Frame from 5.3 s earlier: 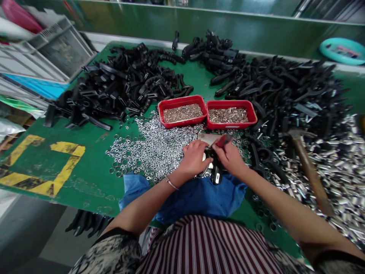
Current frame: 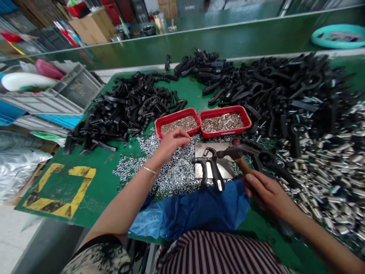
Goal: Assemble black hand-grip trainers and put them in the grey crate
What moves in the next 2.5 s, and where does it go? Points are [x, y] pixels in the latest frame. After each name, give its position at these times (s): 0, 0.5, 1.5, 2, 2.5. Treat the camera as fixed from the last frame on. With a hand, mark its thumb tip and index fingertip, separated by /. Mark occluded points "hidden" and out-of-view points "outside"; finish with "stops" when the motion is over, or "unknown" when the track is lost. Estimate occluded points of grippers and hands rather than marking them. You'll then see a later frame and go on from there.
wooden-handled hammer: [250, 177] [256, 187] [256, 188] [256, 186] [252, 165]
left hand: [189, 139]/[188, 138] [203, 150]/[204, 149] [209, 146]/[210, 148] [208, 147]/[209, 149] [207, 158]/[208, 153]
right hand: [246, 175]/[245, 186] [247, 177]/[241, 183] [247, 176]/[241, 182] [247, 176]/[240, 182] [246, 164]/[249, 175]

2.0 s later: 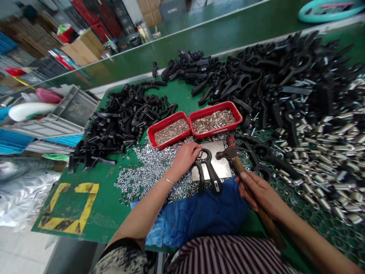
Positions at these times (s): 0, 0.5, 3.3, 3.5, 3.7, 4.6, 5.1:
black hand-grip trainer: [206, 168] [205, 169] [113, 208] stops
wooden-handled hammer: [248, 185] [241, 162] [342, 194] stops
black grip handle with short arm: hidden hidden [171, 158] [170, 162] [161, 157] [191, 176] [199, 185]
silver metal spring: hidden hidden hidden [259, 149] [241, 163] [202, 178] [212, 180]
left hand: [201, 149]/[202, 151] [199, 160]/[201, 155] [165, 163]/[169, 158] [167, 163]/[170, 162] [163, 161]/[162, 159] [200, 183]/[198, 180] [201, 189]/[206, 186]
right hand: [242, 174]/[236, 180] [236, 163]/[242, 173] [309, 121]/[312, 119] [268, 147]/[266, 142] [243, 164]/[240, 161] [205, 179]/[206, 175] [214, 182]/[210, 173]

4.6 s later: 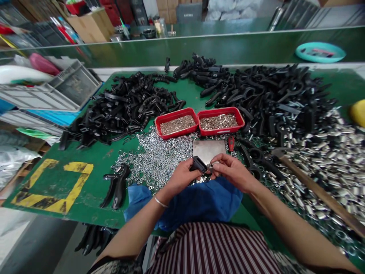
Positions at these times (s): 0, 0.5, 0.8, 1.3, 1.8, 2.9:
black grip handle with short arm: [198, 164] [204, 173] [201, 162] [206, 157] [220, 179] [206, 155]
silver metal spring: [210, 166] [218, 169] [228, 158] [223, 155] [224, 163] [198, 141]
left hand: [207, 171]/[203, 169] [206, 177]/[210, 174] [208, 170]/[208, 157] [214, 159]/[208, 152] [227, 172]/[227, 170] [207, 142]/[210, 147]
right hand: [213, 166]/[213, 164] [220, 171]/[215, 164] [226, 163]/[224, 155] [220, 157]/[221, 153] [224, 166]/[220, 163] [240, 161]/[241, 163]

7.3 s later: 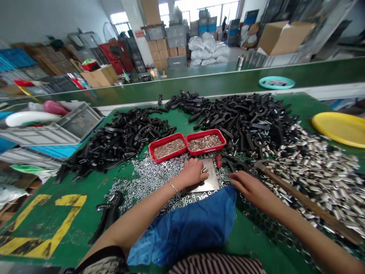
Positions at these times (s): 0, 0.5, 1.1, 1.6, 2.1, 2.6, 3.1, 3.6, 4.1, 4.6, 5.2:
wooden-handled hammer: [298, 196] [287, 186] [284, 168] [235, 176] [234, 178] [231, 179] [239, 176] stops
black grip handle with short arm: [197, 180] [194, 176] [194, 176] [196, 175] [198, 176] [197, 176] [204, 185] [203, 184] [210, 179] [204, 195] [204, 199]
black grip handle with curved hook: hidden hidden hidden hidden hidden hidden hidden hidden [196, 108] [191, 189] [197, 190]
silver metal spring: [204, 170] [205, 170] [205, 170] [205, 171] [206, 170] [206, 175] [217, 182] [211, 185] [215, 167] [205, 172] [205, 175]
left hand: [205, 169]/[202, 168] [198, 143]/[198, 144] [196, 149]/[197, 149] [197, 166]/[195, 169] [202, 173]/[199, 169] [202, 184]/[197, 162] [193, 173]/[190, 157] [186, 124]/[189, 124] [195, 119]/[195, 107] [192, 171]/[195, 178] [197, 174]/[199, 179]
right hand: [233, 181]/[229, 177] [280, 186]/[282, 184] [261, 167]/[264, 170] [228, 176]/[228, 174] [227, 178]/[226, 175] [221, 173]/[222, 178] [210, 181]/[208, 178] [205, 182]/[203, 179] [212, 165]/[209, 167] [200, 173]/[206, 182] [201, 175]/[208, 185]

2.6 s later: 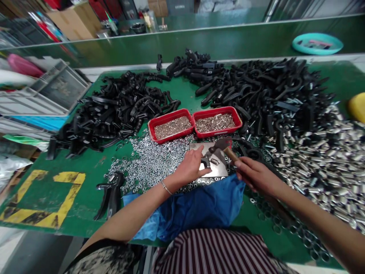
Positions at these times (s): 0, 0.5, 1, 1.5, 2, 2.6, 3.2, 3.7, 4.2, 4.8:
wooden-handled hammer: [242, 167] [253, 165] stops
black grip handle with short arm: [204, 161] [213, 173] [213, 172] [220, 167] [213, 184] [212, 188] [221, 208] [206, 174] stops
black grip handle with curved hook: hidden hidden hidden [210, 75] [198, 176] [204, 177] [214, 191] [197, 171] [198, 167] [198, 167]
silver metal spring: [214, 161] [227, 171] [222, 174] [226, 153] [215, 159] [215, 163] [230, 188] [216, 156] [216, 160] [216, 160]
left hand: [210, 170]/[205, 147] [203, 162]/[200, 143] [193, 98]/[197, 98] [208, 91]/[209, 73] [201, 159]/[203, 165] [207, 162]/[207, 166] [222, 197]/[218, 184] [214, 155]/[208, 154] [207, 123]/[206, 126] [199, 131]/[200, 132]
right hand: [235, 162]/[234, 166] [222, 172]/[219, 167] [217, 173]/[215, 169] [227, 153]/[220, 154] [211, 161]/[216, 171] [213, 165]/[219, 175] [221, 197]/[212, 192] [225, 138]/[222, 135] [210, 122]/[213, 123] [225, 140]/[221, 139]

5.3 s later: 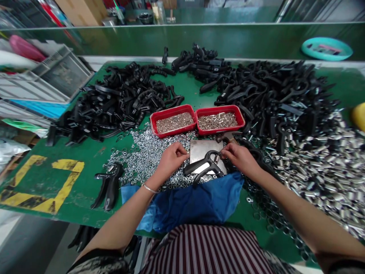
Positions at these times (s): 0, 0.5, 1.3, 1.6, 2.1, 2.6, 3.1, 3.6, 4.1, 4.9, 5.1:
red-handled screwdriver: hidden [231, 144] [231, 144] [231, 144] [231, 144] [234, 135] [222, 138] [220, 139] [219, 140] [211, 145] [206, 141]
wooden-handled hammer: [251, 163] [254, 161] [255, 174] [239, 178] [302, 166] [291, 166] stops
black grip handle with curved hook: [197, 164] [202, 166] [207, 164] [206, 164] [213, 166] [213, 167] stops
silver metal spring: [217, 158] [216, 158] [217, 162] [214, 157] [209, 149] [207, 149] [207, 148] [207, 148] [207, 148] [207, 148] hidden
left hand: [189, 155]/[185, 155] [206, 156]/[209, 155] [209, 173]/[214, 163] [209, 173]/[209, 154] [204, 161]/[201, 146] [207, 165]/[204, 152] stops
right hand: [223, 151]/[223, 155] [236, 153]/[241, 149] [245, 171]/[249, 178] [233, 180]/[236, 182] [283, 140]/[282, 142] [232, 139]/[238, 139] [215, 144]/[218, 143] [213, 144]/[217, 144] [214, 144]/[217, 144] [207, 151]/[209, 152] [203, 150]/[206, 149]

